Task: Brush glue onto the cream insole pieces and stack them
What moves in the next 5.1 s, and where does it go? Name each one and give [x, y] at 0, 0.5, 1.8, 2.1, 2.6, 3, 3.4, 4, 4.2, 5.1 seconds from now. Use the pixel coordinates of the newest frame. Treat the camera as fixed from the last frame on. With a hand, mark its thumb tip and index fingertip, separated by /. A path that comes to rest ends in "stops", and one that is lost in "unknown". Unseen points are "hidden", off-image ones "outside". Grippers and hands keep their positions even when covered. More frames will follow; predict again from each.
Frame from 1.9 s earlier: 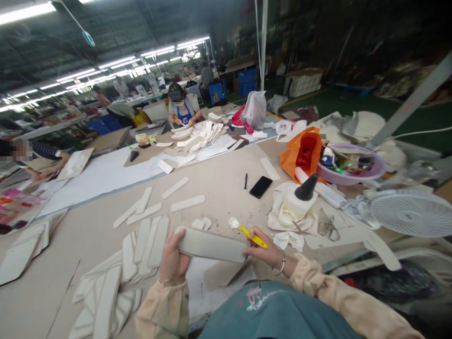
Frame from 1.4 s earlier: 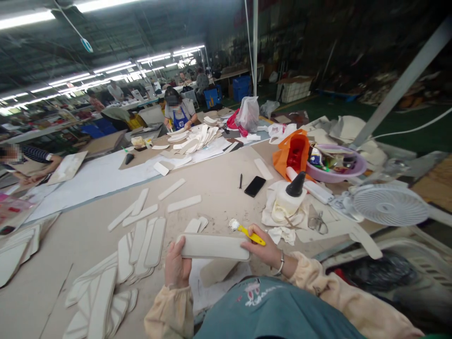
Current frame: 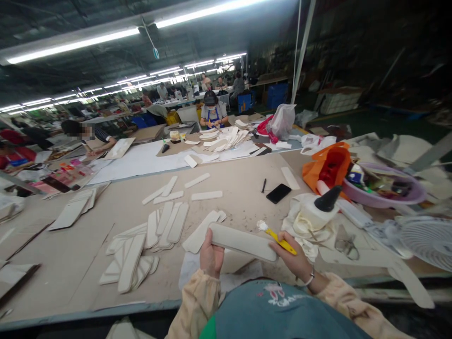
yellow glue brush: [278, 239] [277, 238] [281, 234] [280, 234] [273, 228] [255, 230] [242, 238] [277, 224] [283, 231] [309, 227]
cream layered insole piece: [242, 242] [240, 243] [244, 243] [244, 244] [247, 250] [242, 252] [247, 251] [251, 248] [232, 237] hidden
tan insole piece: [237, 262] [237, 262] [237, 262] [237, 262] [237, 262] [237, 262] [237, 262] [237, 262] [237, 262] [247, 253]
left hand: [212, 229]/[214, 225] [212, 232]/[212, 227] [211, 238]/[216, 231] [214, 238]/[217, 236] [230, 253]/[226, 260] [231, 254]/[229, 260] [231, 255]/[230, 262] [235, 250]/[228, 257] [220, 233]/[216, 238] [228, 264]/[225, 252]
right hand: [272, 243]/[281, 245] [271, 243]/[279, 244] [273, 239]/[282, 239] [272, 240]/[281, 239] [268, 233]/[271, 231] [252, 239]/[253, 237] [239, 250]/[240, 246] [271, 230]/[274, 229] [277, 238]/[282, 237] [304, 226]/[303, 225]

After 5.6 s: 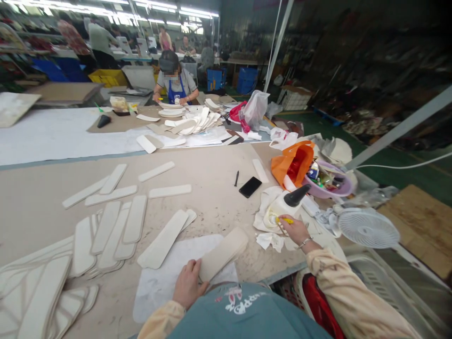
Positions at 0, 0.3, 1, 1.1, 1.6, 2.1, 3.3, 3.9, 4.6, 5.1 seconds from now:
yellow glue brush: [285, 219] [285, 217] [275, 234] [254, 242] [222, 256] [252, 233] [252, 235] [230, 250] [247, 232] [245, 231]
left hand: [204, 283]/[201, 261] [203, 282]/[201, 261] [202, 270]/[200, 273] [202, 270]/[200, 273] [201, 269]/[200, 272] [202, 267]/[200, 273] [203, 268]/[200, 274] stops
right hand: [281, 220]/[279, 220] [282, 218]/[279, 218] [273, 235]/[268, 233] [256, 243]/[252, 242] [226, 257]/[221, 258] [252, 233]/[248, 233] [253, 236]/[249, 235] [233, 250]/[228, 250] [248, 232]/[244, 232] [249, 230]/[244, 230]

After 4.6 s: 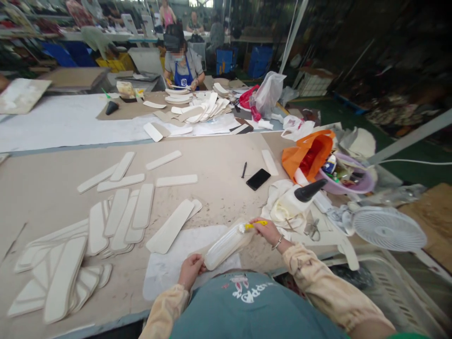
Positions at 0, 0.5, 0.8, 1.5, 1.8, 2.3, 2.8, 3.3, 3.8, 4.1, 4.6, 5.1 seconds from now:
yellow glue brush: [253, 225] [251, 224] [256, 224] [268, 225] [269, 225] [265, 225] [264, 218] [260, 229] [250, 225] [249, 224] [248, 225] [251, 221]
cream insole piece: [172, 226] [172, 226] [172, 226] [172, 226] [173, 223] [173, 219] [222, 241] [231, 251] [225, 245] stops
left hand: [206, 258]/[204, 262] [205, 259]/[204, 262] [203, 258]/[203, 262] [195, 259]/[195, 261] [178, 245]/[175, 238] [165, 237]/[165, 240] [205, 247]/[208, 252] [208, 267]/[204, 260] [200, 261]/[195, 252] [200, 260]/[198, 254] [201, 261]/[198, 258] [201, 261]/[200, 261]

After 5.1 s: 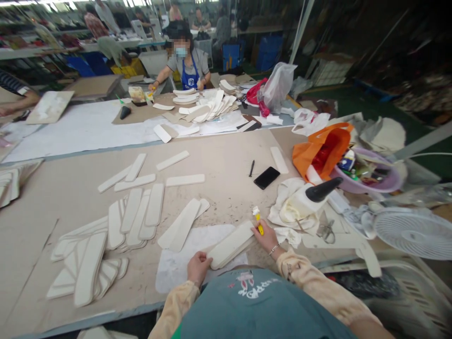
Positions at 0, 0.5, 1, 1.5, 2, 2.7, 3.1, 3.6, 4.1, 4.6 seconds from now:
yellow glue brush: [258, 221] [255, 218] [259, 215] [249, 221] [272, 232] [297, 251] [292, 249] [290, 247] [285, 245] [277, 245]
cream insole piece: [231, 245] [230, 245] [233, 244] [222, 241] [225, 230] [243, 246] [244, 251] [237, 251] [233, 250] [231, 256]
left hand: [209, 259]/[207, 259] [209, 260]/[208, 261] [210, 254]/[207, 256] [210, 222]/[204, 219] [194, 206]/[192, 200] [214, 221]/[215, 210] [215, 227]/[215, 214] [194, 222]/[203, 213] [191, 224]/[200, 214] [202, 237]/[197, 223]
right hand: [254, 228]/[256, 228] [253, 227]/[253, 227] [255, 226]/[256, 225] [244, 242]/[252, 229] [263, 243]/[273, 239] [284, 263]/[295, 257] [281, 262]/[291, 256] [281, 262]/[290, 253] [276, 260]/[285, 252] [267, 257]/[277, 249]

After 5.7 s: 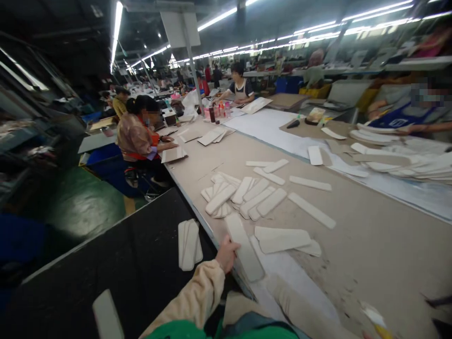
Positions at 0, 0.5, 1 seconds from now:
cream insole piece: [244, 247] [191, 247] [191, 240]
left hand: [243, 246]/[240, 235] [188, 236]/[189, 238] [211, 240]/[212, 236]

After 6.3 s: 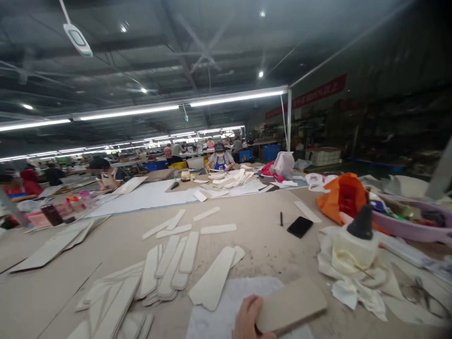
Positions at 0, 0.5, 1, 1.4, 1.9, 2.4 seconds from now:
yellow glue brush: hidden outside [303, 324] [275, 305] [306, 289] [318, 299]
tan insole piece: [291, 305] [276, 300] [274, 296] [276, 295] [277, 298] [280, 301]
left hand: [267, 332]/[260, 298] [259, 320]/[252, 286] [259, 323]/[251, 284] [262, 326]/[251, 283] [262, 324]/[253, 287] [264, 327]/[254, 287]

